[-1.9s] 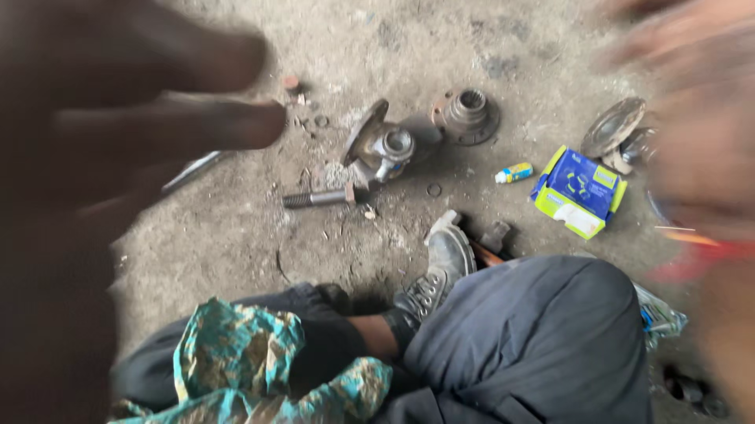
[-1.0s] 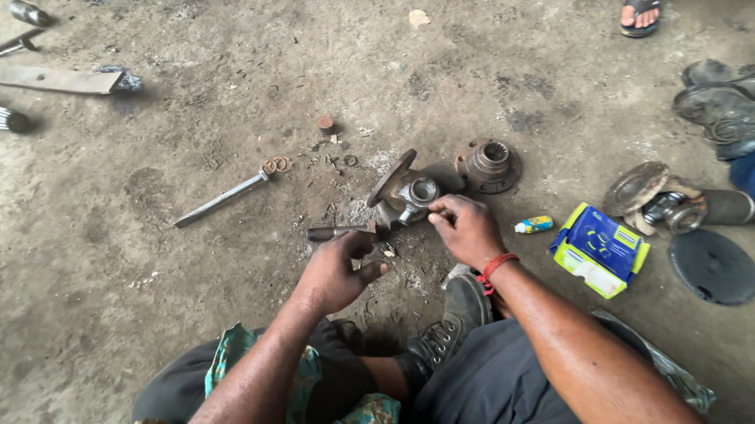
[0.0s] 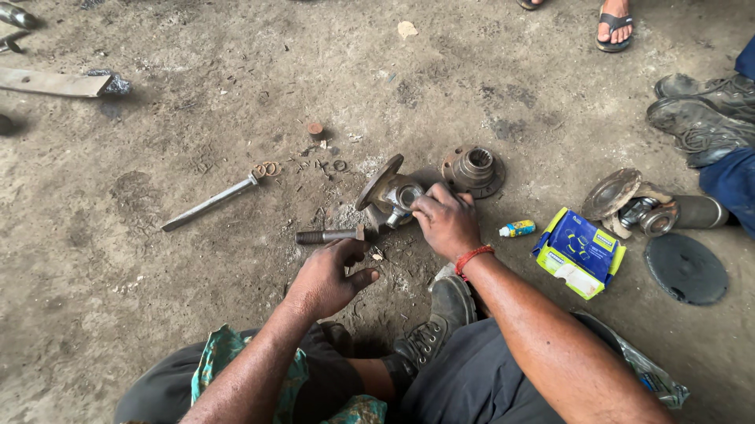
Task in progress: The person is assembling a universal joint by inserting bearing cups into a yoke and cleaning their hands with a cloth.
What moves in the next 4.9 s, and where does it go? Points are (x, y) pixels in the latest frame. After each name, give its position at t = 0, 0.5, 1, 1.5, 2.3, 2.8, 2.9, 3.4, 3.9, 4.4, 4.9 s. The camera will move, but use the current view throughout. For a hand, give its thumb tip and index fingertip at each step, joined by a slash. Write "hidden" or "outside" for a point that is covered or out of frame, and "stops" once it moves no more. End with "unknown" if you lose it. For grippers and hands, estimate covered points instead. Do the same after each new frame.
metal snap ring: (410, 198) (393, 222) (374, 249) (380, 249) (386, 257) (376, 254) (372, 252) (374, 258) (375, 252) (369, 252) (360, 248)
left hand: (377, 276)/(363, 253) (367, 266)/(359, 247) (363, 251)/(363, 250) (370, 257)/(366, 246) (373, 262)/(371, 261) (366, 258)/(367, 255) (366, 258)/(366, 254) (360, 264)/(362, 258) (370, 259)/(364, 256) (360, 256)/(362, 249) (350, 249)/(354, 233)
right hand: (415, 215)/(416, 209) (387, 250)/(390, 246) (389, 260)/(383, 240) (392, 254)/(396, 249) (392, 251)/(387, 245) (402, 241)/(400, 236) (408, 231)/(406, 227) (426, 205)/(423, 201) (419, 219)/(422, 214) stops

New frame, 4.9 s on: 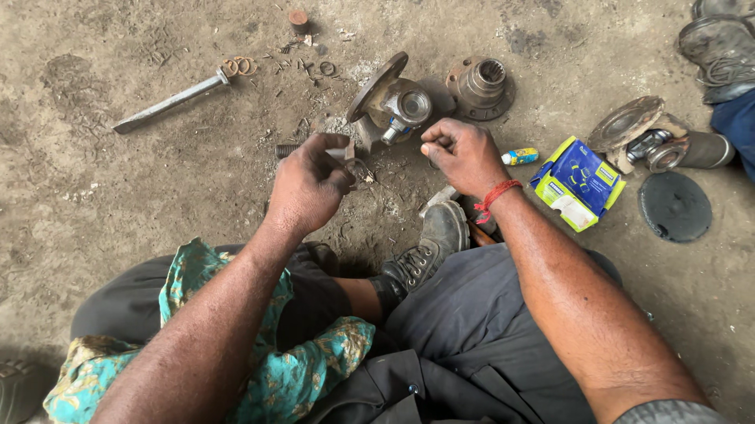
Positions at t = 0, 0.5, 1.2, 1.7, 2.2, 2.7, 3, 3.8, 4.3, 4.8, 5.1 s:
metal snap ring: (354, 173) (354, 174) (332, 170) (363, 170) (370, 174) stops
left hand: (342, 173)/(347, 154) (343, 178)/(348, 173) (323, 165)/(335, 160) (354, 174)/(351, 169) (362, 182)/(352, 178) (362, 180)/(355, 174) stops

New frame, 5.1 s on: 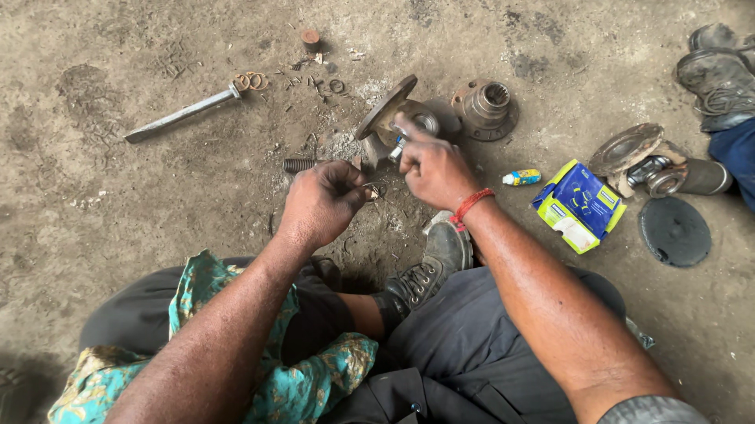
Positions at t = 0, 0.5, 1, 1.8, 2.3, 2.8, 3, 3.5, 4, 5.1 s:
metal snap ring: (374, 188) (373, 187) (373, 185) (371, 180) (366, 174) (365, 176) (365, 182) (368, 179) (372, 179) (421, 124)
left hand: (368, 193)/(359, 189) (367, 194)/(360, 188) (367, 193)/(358, 188) (365, 188)/(359, 186) (356, 172)/(350, 172) (357, 176)/(358, 174) (357, 177)/(361, 172) (355, 181)/(355, 179) (359, 180)/(354, 177) (370, 188)/(367, 184)
right hand: (418, 168)/(417, 174) (428, 163)/(419, 165) (440, 166)/(427, 164) (425, 166)/(411, 165) (383, 188)/(382, 176) (381, 193)/(377, 181) (379, 201)/(374, 188) (381, 198)/(375, 168) (380, 195)/(376, 161) (427, 136)/(433, 108)

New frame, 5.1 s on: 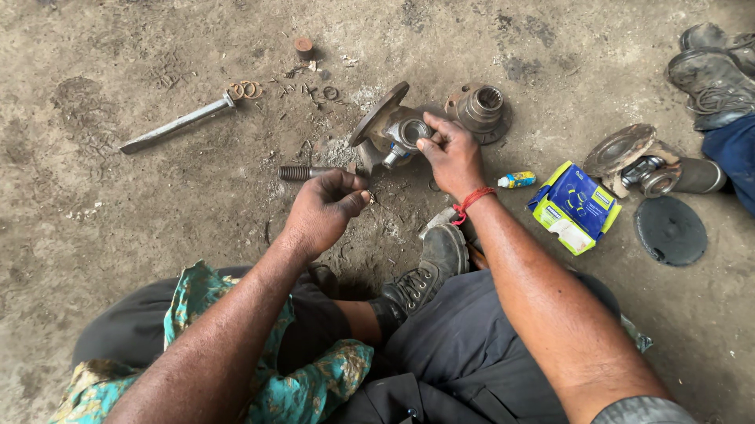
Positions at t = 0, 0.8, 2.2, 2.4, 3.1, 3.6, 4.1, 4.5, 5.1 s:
teal patterned cloth: (262, 365) (262, 365) (262, 365) (262, 365) (262, 365) (279, 367) (351, 295) (382, 358) (471, 231)
left hand: (366, 196)/(364, 192) (368, 198)/(364, 193) (369, 200)/(364, 195) (368, 202)/(364, 197) (364, 197)/(361, 192) (362, 196)/(360, 191) (290, 312)/(334, 281) (272, 357)/(374, 288) (252, 295)/(379, 247)
right hand: (421, 144)/(426, 116) (415, 150)/(415, 144) (418, 150)/(415, 140) (416, 152)/(415, 138) (406, 164)/(413, 158) (345, 359)/(341, 347) (429, 201)/(409, 195) (366, 332)/(349, 289) (417, 242)/(381, 227)

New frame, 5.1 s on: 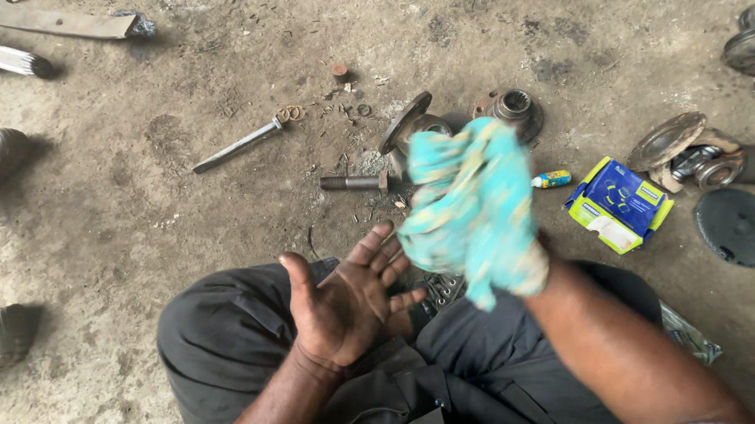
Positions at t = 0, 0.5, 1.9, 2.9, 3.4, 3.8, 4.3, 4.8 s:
teal patterned cloth: (470, 206) (371, 346) (330, 328) (334, 270) (314, 267) (371, 286) (356, 272) (350, 267)
left hand: (279, 260)/(393, 229) (328, 297)/(376, 289) (260, 260)/(349, 230) (314, 237)/(329, 257) (285, 263)/(318, 242) (388, 324)/(372, 219) (340, 260)/(356, 226) (296, 241)/(331, 211)
right hand: (413, 213)/(389, 208) (347, 298)/(353, 291) (335, 360)/(345, 334) (380, 343)/(332, 273) (381, 247)/(357, 242) (363, 284)/(356, 282) (367, 270)/(356, 228) (398, 252)/(397, 239)

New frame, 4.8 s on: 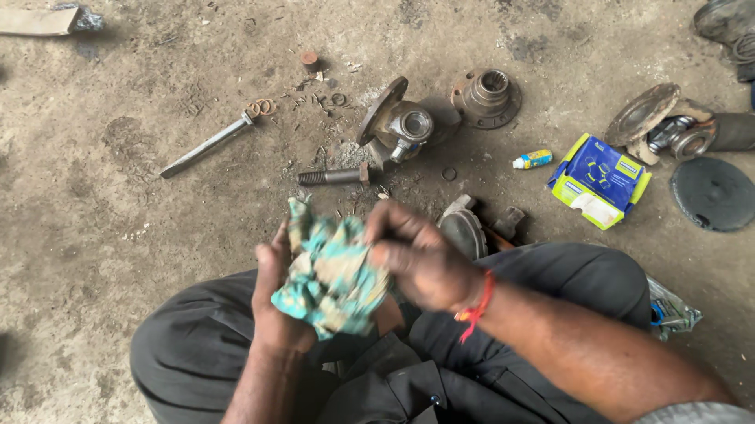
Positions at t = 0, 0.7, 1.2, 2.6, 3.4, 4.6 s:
teal patterned cloth: (330, 273) (426, 286) (358, 319) (317, 405) (347, 368) (347, 368)
left hand: (269, 250)/(307, 212) (348, 293)/(318, 294) (380, 309)/(389, 281) (200, 323)/(187, 286) (360, 207)/(353, 176) (332, 209)/(326, 181)
right hand: (380, 255)/(379, 240) outside/(316, 329) (347, 320)/(320, 236) (376, 407)/(355, 385) (461, 125)/(455, 110) (472, 149)/(473, 136)

